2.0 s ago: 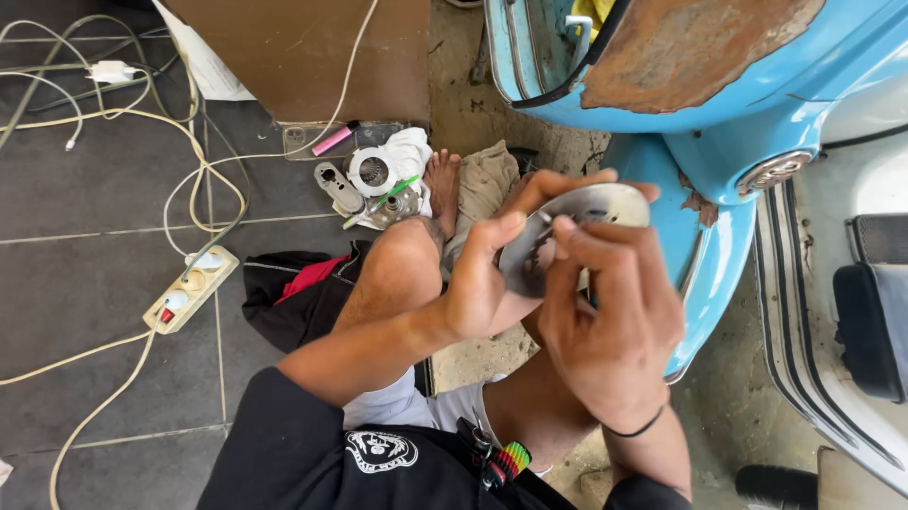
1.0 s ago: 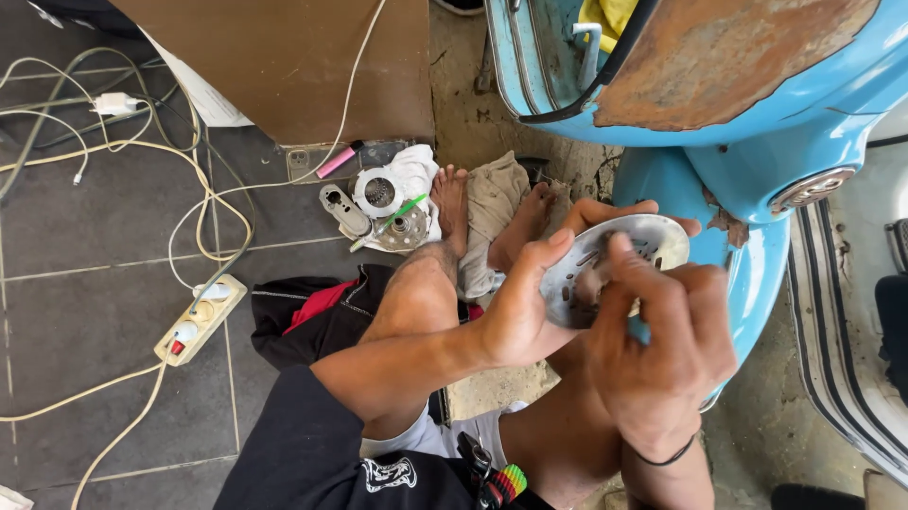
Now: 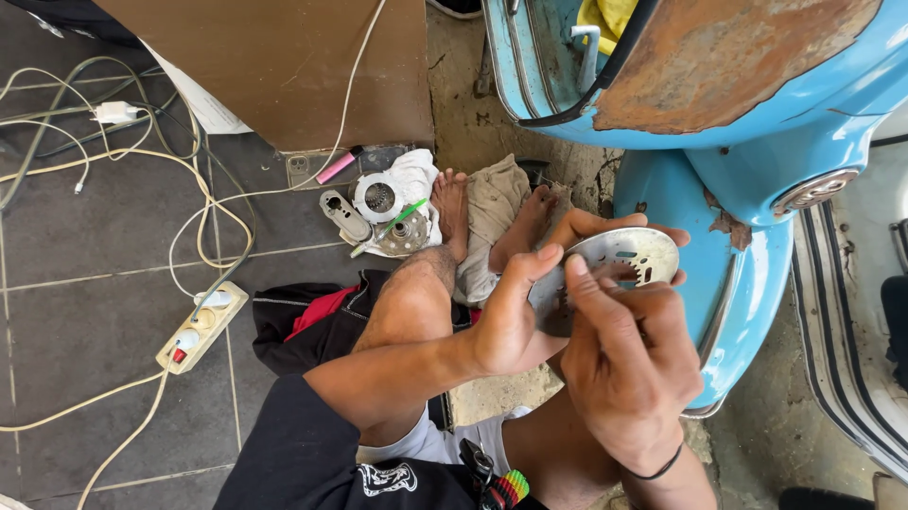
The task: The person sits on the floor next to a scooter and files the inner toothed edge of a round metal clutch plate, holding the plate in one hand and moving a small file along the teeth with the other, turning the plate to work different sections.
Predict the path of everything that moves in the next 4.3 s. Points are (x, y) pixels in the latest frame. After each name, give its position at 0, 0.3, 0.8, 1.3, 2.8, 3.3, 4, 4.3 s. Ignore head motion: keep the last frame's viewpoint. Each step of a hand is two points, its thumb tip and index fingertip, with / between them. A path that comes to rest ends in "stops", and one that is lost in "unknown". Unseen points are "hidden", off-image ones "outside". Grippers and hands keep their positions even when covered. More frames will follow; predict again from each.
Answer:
small thin metal file: (576, 275) (590, 267) (595, 265) (588, 262) (573, 290) (567, 292) (569, 293) (579, 290)
left hand: (558, 253)/(636, 230) (556, 251)/(632, 225) (555, 255)/(627, 227) (554, 257)/(625, 229) (552, 259)/(623, 236) (554, 261)/(628, 242) (551, 267)/(626, 248) (552, 265)/(625, 252)
right hand: (581, 281)/(577, 267) (598, 272)/(595, 257) (598, 265)/(600, 256) (591, 264)/(594, 253) (571, 294)/(584, 299) (569, 299)/(581, 304) (574, 292)/(588, 299) (582, 290)/(594, 300)

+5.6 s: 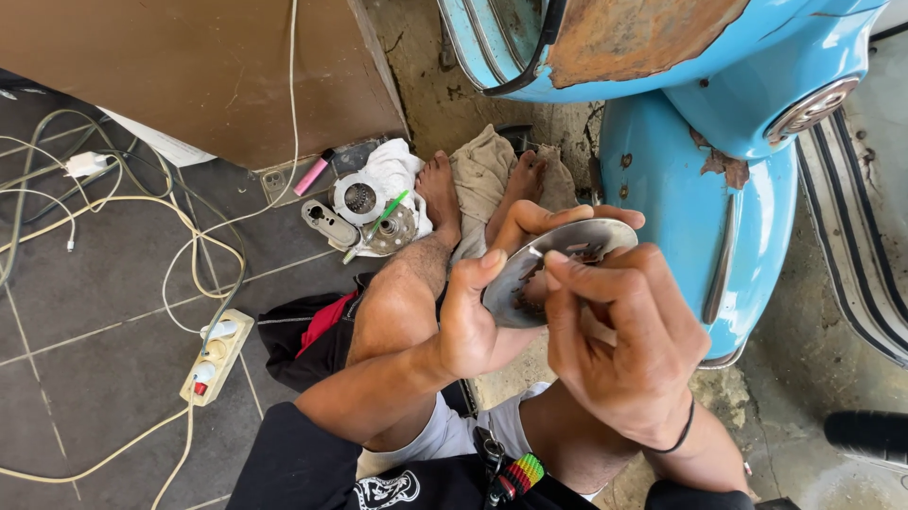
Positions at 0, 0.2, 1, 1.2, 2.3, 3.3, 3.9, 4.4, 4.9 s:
small thin metal file: (549, 266) (541, 267) (526, 276) (525, 279) (517, 282) (564, 258) (526, 285) (533, 280) (540, 279)
left hand: (502, 256)/(580, 230) (502, 253)/(579, 223) (499, 253)/(579, 222) (499, 254)/(578, 225) (500, 251)/(576, 223) (508, 252)/(578, 231) (511, 255)/(587, 222) (509, 253)/(592, 216) (514, 257)/(596, 223)
right hand: (560, 266)/(566, 273) (550, 270)/(559, 271) (532, 277)/(543, 285) (537, 284)/(539, 287) (525, 280)/(531, 288) (572, 261)/(577, 262) (535, 289)/(533, 285) (539, 282)/(545, 290) (544, 278)/(551, 295)

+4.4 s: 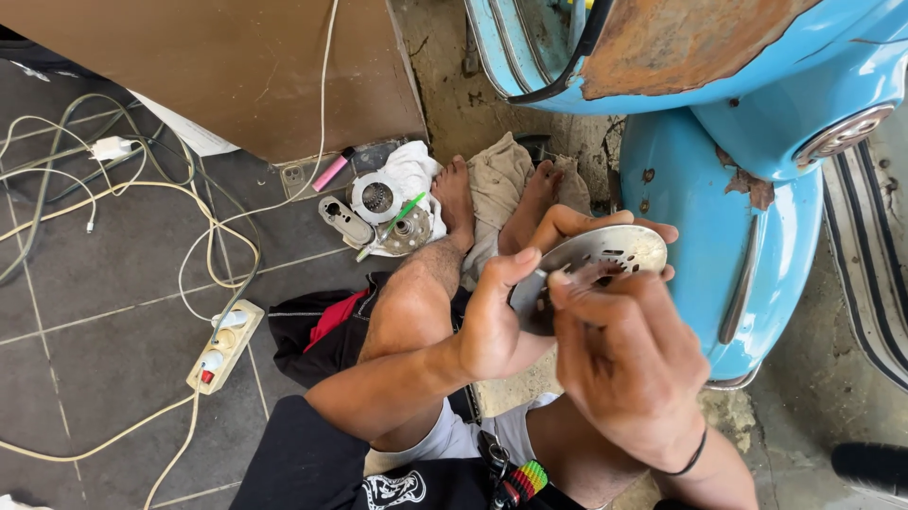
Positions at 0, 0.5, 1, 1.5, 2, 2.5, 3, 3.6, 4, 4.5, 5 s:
small thin metal file: (556, 286) (563, 286) (568, 280) (597, 270) (624, 259) (589, 275) (572, 281) (579, 276) (556, 287) (564, 287) (563, 288)
right hand: (561, 288)/(568, 297) (567, 284)/(574, 302) (573, 274)/(577, 293) (601, 265)/(613, 291) (627, 251)/(639, 270) (592, 281)/(602, 277) (580, 283)/(584, 294) (583, 272)/(588, 291) (560, 294)/(566, 303) (569, 292)/(574, 298) (567, 287)/(577, 299)

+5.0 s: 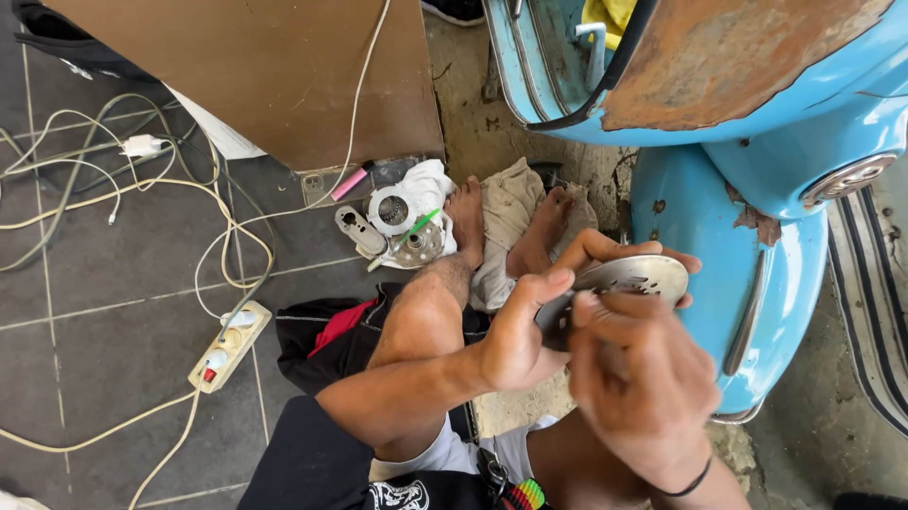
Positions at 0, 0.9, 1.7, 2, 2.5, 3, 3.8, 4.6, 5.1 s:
small thin metal file: (582, 306) (585, 305) (621, 292) (596, 298) (604, 301) (592, 304) (595, 302) (618, 291) (591, 305)
right hand: (585, 306)/(595, 317) (589, 308)/(595, 316) (626, 287)/(634, 315) (605, 307)/(608, 306) (608, 301)/(613, 314) (596, 302)/(605, 318) (595, 302)/(610, 322) (625, 297)/(628, 294) (592, 303)/(602, 323)

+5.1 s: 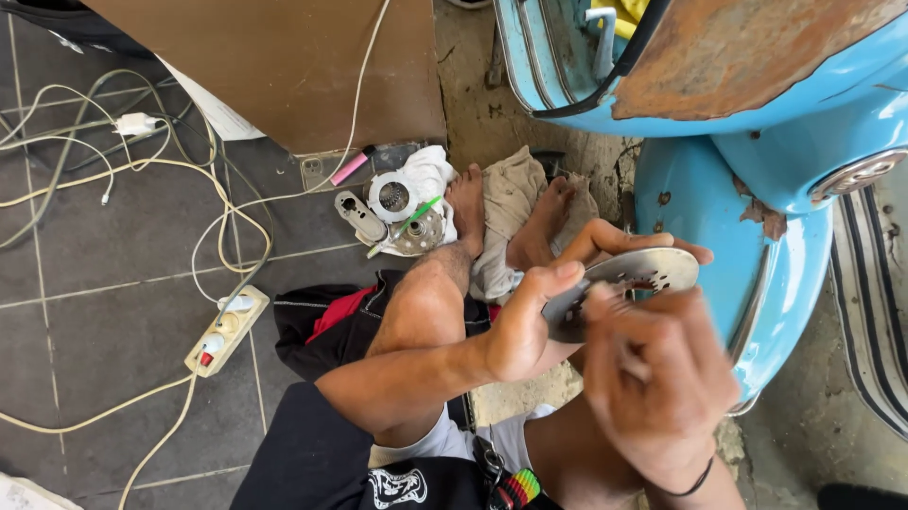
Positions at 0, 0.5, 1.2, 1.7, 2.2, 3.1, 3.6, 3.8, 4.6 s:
small thin metal file: (597, 297) (592, 298) (603, 296) (582, 293) (598, 282) (586, 290) (606, 278) stops
left hand: (577, 273)/(660, 251) (579, 273)/(657, 257) (576, 271)/(658, 255) (568, 266)/(653, 243) (567, 266)/(650, 247) stops
right hand: (598, 295)/(608, 316) (596, 299)/(606, 317) (605, 292)/(615, 318) (588, 308)/(594, 304) (602, 286)/(608, 296) (591, 297)/(596, 298) (612, 279)/(621, 292) (599, 286)/(600, 287) (605, 281)/(610, 291)

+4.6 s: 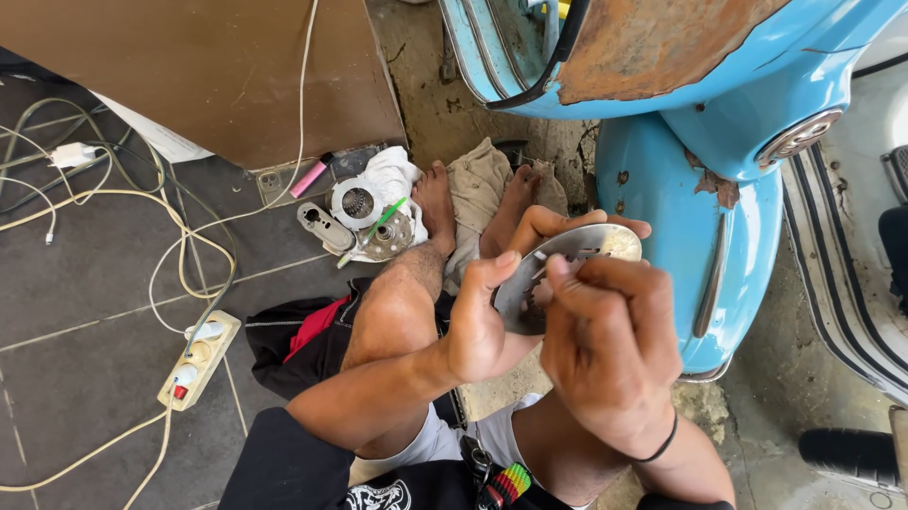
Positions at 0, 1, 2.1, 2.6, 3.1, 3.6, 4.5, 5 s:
round toothed metal clutch plate: (566, 279) (566, 282) (565, 283) (565, 284) (565, 284) (562, 283) (528, 263) (519, 245)
small thin metal file: (553, 269) (549, 279) (532, 290) (550, 280) (562, 271) (550, 271) (513, 263) (501, 246)
left hand: (513, 259)/(592, 230) (513, 261)/(593, 239) (515, 264)/(594, 237) (513, 266)/(594, 241) (516, 266)/(591, 241) (501, 270)/(598, 227) (477, 245)/(574, 193) (459, 226)/(562, 158)
right hand: (558, 269)/(563, 279) (553, 274)/(560, 290) (545, 286)/(541, 290) (557, 274)/(562, 296) (571, 268)/(573, 283) (557, 264)/(565, 291) (514, 257)/(526, 276) (517, 248)/(501, 245)

